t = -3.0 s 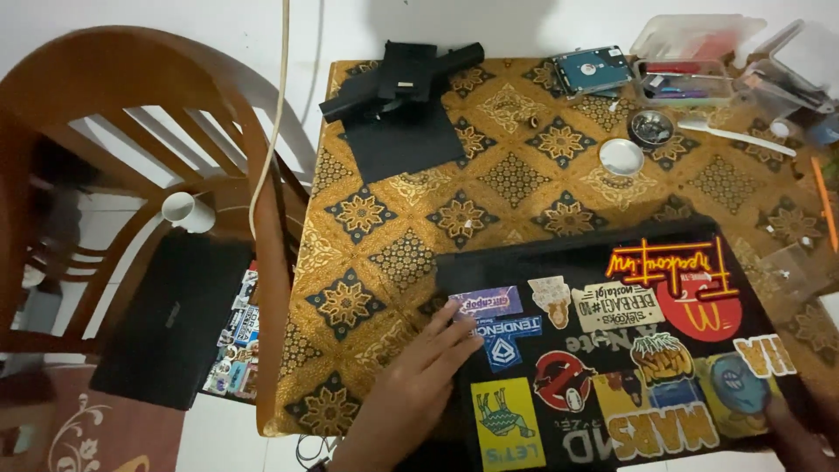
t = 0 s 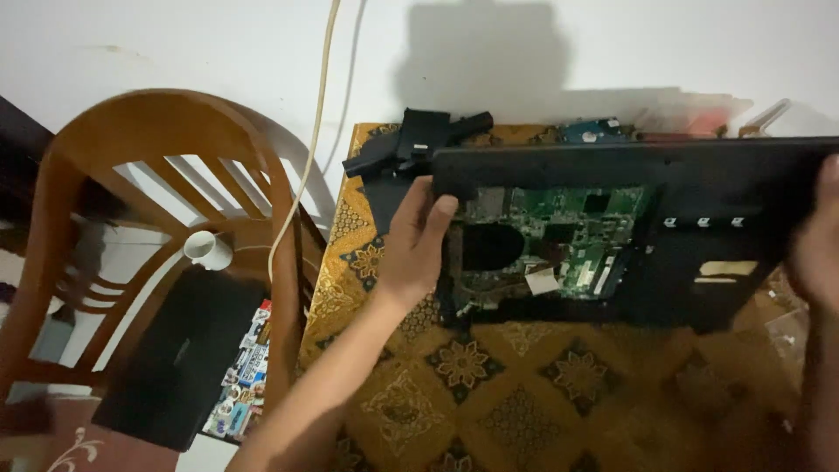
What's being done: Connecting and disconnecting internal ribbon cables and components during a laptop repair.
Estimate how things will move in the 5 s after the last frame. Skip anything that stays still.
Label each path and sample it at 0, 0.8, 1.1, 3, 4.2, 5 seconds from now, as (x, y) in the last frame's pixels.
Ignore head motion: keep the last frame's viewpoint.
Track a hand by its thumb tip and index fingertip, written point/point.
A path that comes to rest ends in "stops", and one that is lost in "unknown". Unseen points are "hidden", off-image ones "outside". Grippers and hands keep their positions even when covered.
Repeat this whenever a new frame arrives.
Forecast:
black laptop with sticker-covered lid and exposed motherboard: (623, 236) (569, 342) (566, 345) (583, 367) stops
left hand: (449, 203)/(464, 184) (426, 279)/(422, 267) (433, 285)/(425, 269) (446, 340)/(451, 331) (442, 426)/(429, 402) (430, 397)/(431, 389)
right hand: (829, 161)/(794, 133) (684, 239)/(672, 242) (670, 242)/(673, 282) (674, 312)/(668, 285) (470, 417)/(458, 390) (488, 445)/(490, 442)

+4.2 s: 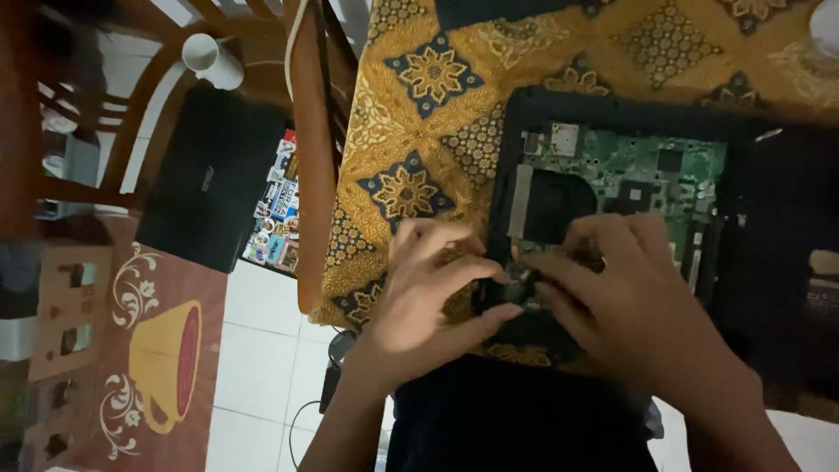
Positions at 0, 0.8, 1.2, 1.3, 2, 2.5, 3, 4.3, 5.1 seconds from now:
left hand: (517, 308)/(503, 277) (504, 270)/(505, 260) (506, 270)/(511, 259) (508, 272)/(513, 255) (541, 316)/(536, 286) (544, 329)/(541, 284) (547, 332)/(537, 291) (535, 327)/(533, 297) (539, 347)/(559, 298)
right hand: (544, 294)/(534, 262) (563, 327)/(563, 323) (555, 321)/(556, 312) (559, 320)/(559, 317) (563, 317)/(559, 304) (566, 317)/(555, 302) (589, 344)/(592, 316) (582, 351)/(556, 305) (647, 357)/(671, 309)

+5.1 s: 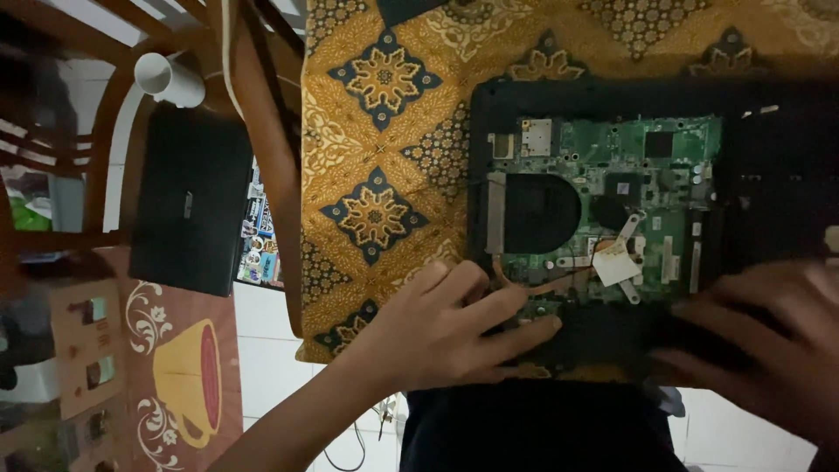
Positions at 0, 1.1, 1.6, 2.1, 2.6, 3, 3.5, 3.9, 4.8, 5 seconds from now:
left hand: (537, 371)/(552, 319) (543, 318)/(531, 318) (539, 299)/(528, 312) (547, 322)/(547, 312) (549, 317)/(546, 318) (523, 294)/(523, 289) (434, 261)/(456, 248) (458, 314)/(467, 296) (496, 331)/(504, 324) (493, 326)/(508, 318)
right hand: (657, 356)/(679, 304) (699, 330)/(709, 321) (702, 336)/(704, 323) (698, 325)/(700, 313) (695, 322)/(698, 306) (675, 334)/(672, 330) (504, 306)/(500, 285) (531, 326)/(530, 302) (545, 340)/(542, 312) (536, 336)/(532, 324)

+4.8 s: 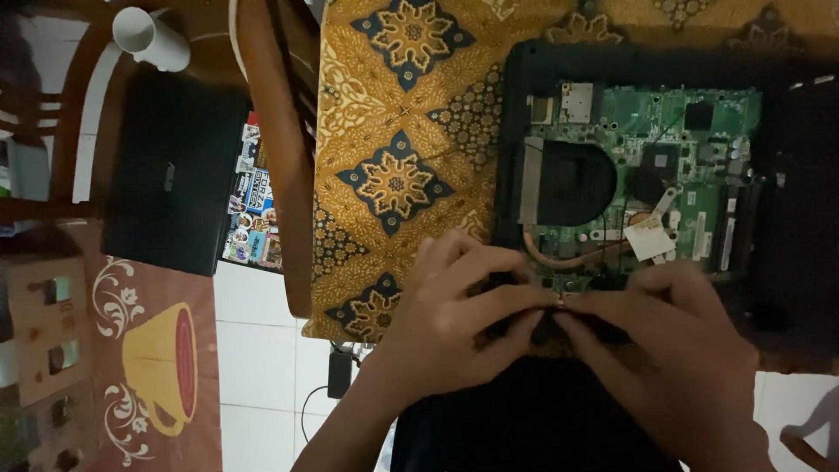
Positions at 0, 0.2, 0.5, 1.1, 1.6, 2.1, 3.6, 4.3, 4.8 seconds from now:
left hand: (540, 306)/(550, 298) (537, 300)/(553, 292) (536, 309)/(550, 287) (538, 315)/(533, 290) (542, 331)/(528, 285) (534, 332)/(524, 292) (550, 345)/(537, 296) (600, 361)/(585, 298) (603, 298)/(585, 291)
right hand: (574, 320)/(571, 291) (568, 315)/(566, 302) (578, 312)/(571, 298) (571, 306)/(572, 293) (573, 311)/(570, 291) (562, 312)/(565, 291) (660, 327)/(652, 294) (665, 325)/(664, 301) (631, 336)/(636, 314)

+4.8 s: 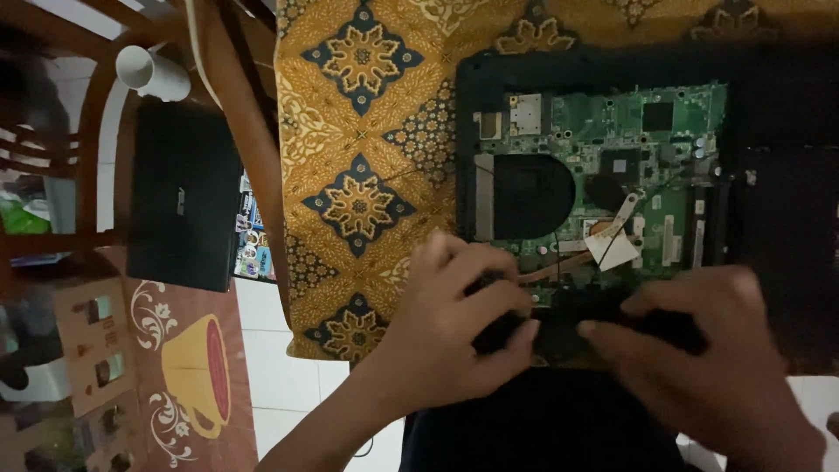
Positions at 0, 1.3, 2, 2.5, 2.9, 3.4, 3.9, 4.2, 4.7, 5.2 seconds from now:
left hand: (541, 320)/(525, 312) (503, 310)/(498, 296) (529, 348)/(516, 301) (542, 336)/(537, 299) (552, 333)/(550, 310) (559, 332)/(543, 308) (555, 341)/(539, 305) (552, 335)/(526, 315) (486, 260)/(465, 212) (483, 220)/(446, 152)
right hand: (600, 346)/(600, 324) (564, 343)/(545, 314) (587, 355)/(601, 325) (576, 325)/(602, 325) (578, 323)/(632, 353) (580, 318)/(642, 352) (607, 313)/(610, 311) (613, 313)/(607, 301) (625, 331)/(614, 297) outside

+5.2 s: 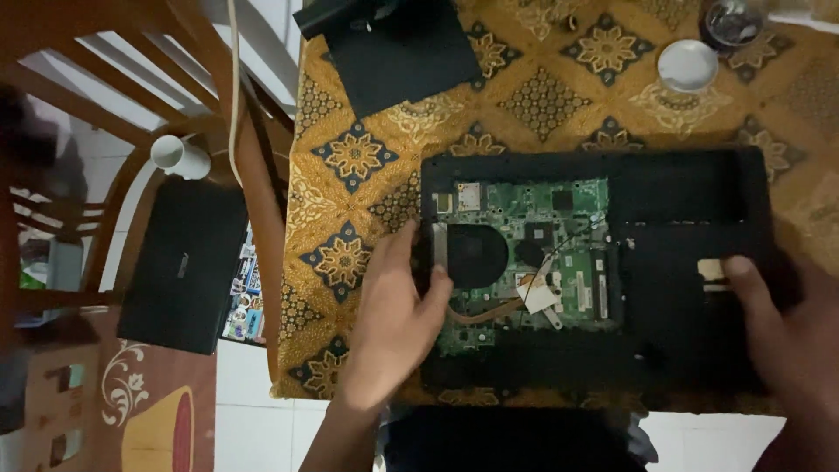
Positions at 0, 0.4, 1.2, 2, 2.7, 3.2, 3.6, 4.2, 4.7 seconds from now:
black laptop with sticker-covered lid and exposed motherboard: (600, 269) (598, 278) (683, 91) (681, 147) (640, 228) (645, 204) (624, 218) (613, 243) (586, 243)
left hand: (440, 266)/(415, 219) (430, 226)/(435, 260) (421, 99)/outside (415, 164)/(376, 99) (403, 259)/(387, 227) (520, 358)/(465, 280) (531, 353)/(467, 317) (447, 368)/(401, 280) (444, 361)/(400, 289)
right hand: (735, 253)/(754, 253) (740, 235)/(747, 256) outside (822, 177)/outside (821, 296)/outside outside (825, 254)/(823, 214) (758, 312)/(805, 237) (727, 382)/(783, 257)

